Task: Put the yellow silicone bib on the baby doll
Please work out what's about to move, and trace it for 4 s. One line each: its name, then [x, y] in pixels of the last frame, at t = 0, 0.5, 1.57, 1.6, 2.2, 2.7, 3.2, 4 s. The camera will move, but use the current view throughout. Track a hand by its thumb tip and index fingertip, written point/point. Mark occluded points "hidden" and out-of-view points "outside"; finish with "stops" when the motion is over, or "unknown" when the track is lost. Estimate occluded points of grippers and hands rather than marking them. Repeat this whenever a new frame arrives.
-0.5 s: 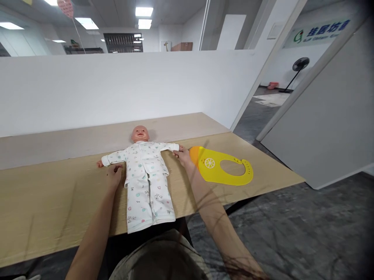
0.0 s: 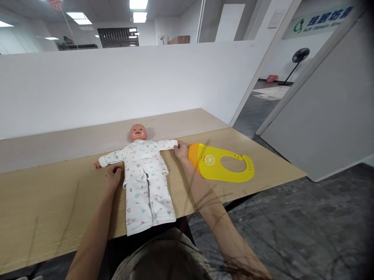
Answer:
left hand: [119, 169]/[122, 167] [119, 169]/[122, 168] [105, 164]/[99, 164] [105, 164]/[99, 164] [101, 167]/[97, 164] [104, 166]/[100, 164] [105, 168]/[102, 163] [105, 167]/[103, 165]
right hand: [176, 146]/[175, 145] [176, 146]/[175, 145] [177, 147]/[177, 144] [177, 147]/[177, 144] [175, 150]/[177, 144] [183, 160]/[185, 154] [249, 182]/[255, 178] [229, 173]/[230, 170]

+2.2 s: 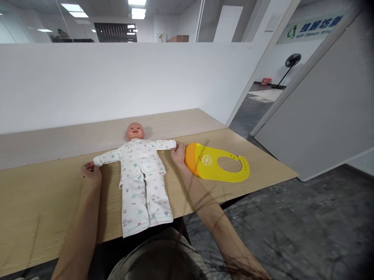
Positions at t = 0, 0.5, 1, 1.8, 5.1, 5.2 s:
yellow silicone bib: [210, 161] [210, 161] [210, 161] [210, 160] [136, 164] [133, 156]
right hand: [173, 149]/[175, 144] [181, 160]/[183, 153] [245, 182]/[251, 178] [225, 173]/[227, 170] [152, 158]/[138, 137] [147, 148]/[136, 129]

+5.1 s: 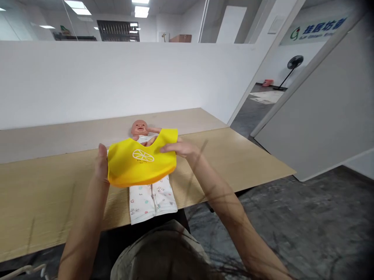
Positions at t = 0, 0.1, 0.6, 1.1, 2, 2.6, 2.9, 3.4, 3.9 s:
yellow silicone bib: [143, 157] [140, 150] [138, 143] [141, 141] [143, 140] [142, 143] [142, 143] [141, 146] [142, 147]
right hand: [161, 149]/[147, 131] [156, 140]/[145, 124] [154, 111]/[151, 108] [154, 102]/[155, 107] [163, 80]/[157, 87] [150, 109]/[149, 110] [152, 113]/[151, 112] [152, 125]/[151, 123] [151, 130]/[150, 129]

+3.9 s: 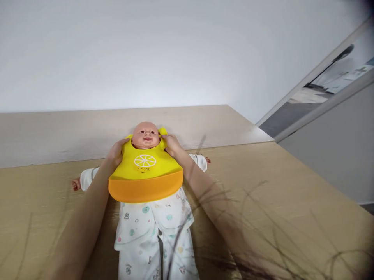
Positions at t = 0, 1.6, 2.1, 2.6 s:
yellow silicone bib: [145, 163] [145, 172] stops
baby doll in white pajamas: [151, 207] [154, 221] stops
left hand: [131, 142]/[135, 140] [134, 144]/[135, 140] [132, 145]/[127, 133] [132, 143]/[128, 137]

